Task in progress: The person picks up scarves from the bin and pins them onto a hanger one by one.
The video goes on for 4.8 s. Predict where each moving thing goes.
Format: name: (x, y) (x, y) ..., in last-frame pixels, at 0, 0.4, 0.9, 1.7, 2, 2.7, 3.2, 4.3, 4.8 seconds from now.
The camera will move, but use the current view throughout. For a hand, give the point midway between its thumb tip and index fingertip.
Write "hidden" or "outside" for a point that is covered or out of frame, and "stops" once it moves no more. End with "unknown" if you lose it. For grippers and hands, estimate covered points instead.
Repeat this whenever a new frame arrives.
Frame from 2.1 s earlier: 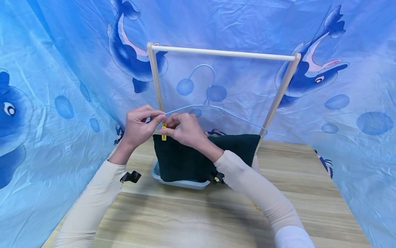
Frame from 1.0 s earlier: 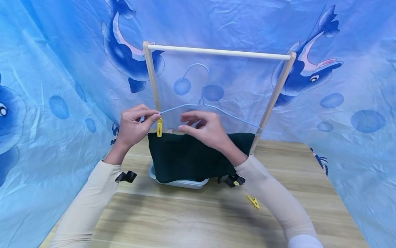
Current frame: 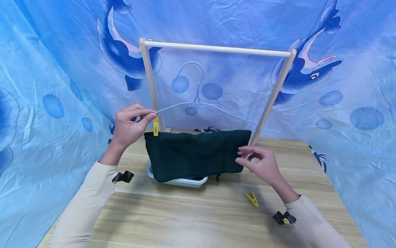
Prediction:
yellow clothespin: (252, 199) (252, 199) (252, 199) (252, 196) (253, 194) (263, 175) (267, 155) (248, 137) (246, 139)
right hand: (236, 155) (245, 175) (247, 191) (244, 197) (246, 194) (259, 175) (267, 154) (250, 133) (245, 136)

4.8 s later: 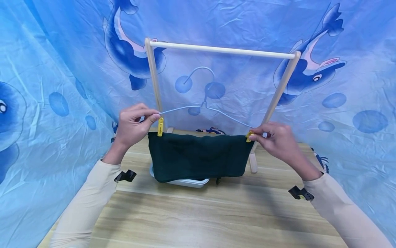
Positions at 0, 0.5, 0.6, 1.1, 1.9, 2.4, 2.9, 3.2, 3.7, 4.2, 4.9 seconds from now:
light blue wire hanger: (204, 107) (204, 107) (204, 107) (205, 109) (205, 109) (206, 108) (209, 104) (215, 106) (228, 106) (242, 104) (273, 96)
dark green scarf: (200, 158) (200, 157) (200, 158) (201, 159) (202, 160) (203, 159) (206, 159) (211, 160) (221, 160) (234, 162) (264, 160)
yellow clothespin: (160, 127) (160, 128) (161, 128) (162, 130) (162, 130) (163, 130) (165, 128) (169, 128) (180, 125) (193, 123) (222, 114)
yellow clothespin: (249, 136) (250, 134) (250, 134) (252, 139) (252, 139) (253, 139) (259, 139) (264, 140) (276, 146) (293, 150) (329, 152)
left hand: (154, 115) (156, 117) (156, 117) (157, 118) (158, 118) (160, 117) (162, 115) (165, 115) (150, 99) (152, 98) (154, 108)
right hand: (248, 136) (247, 135) (248, 135) (256, 123) (232, 119) (231, 122) (236, 118) (242, 119) (255, 122) (271, 122) (305, 116)

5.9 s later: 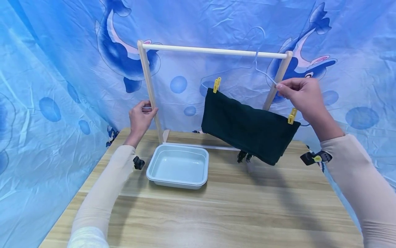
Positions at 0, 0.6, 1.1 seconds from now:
light blue wire hanger: (254, 69) (249, 79) (245, 83)
dark green scarf: (247, 128) (244, 133) (240, 134)
yellow clothespin: (217, 85) (217, 93) (215, 94)
yellow clothespin: (292, 116) (283, 124) (278, 127)
right hand: (276, 85) (268, 94) (264, 99)

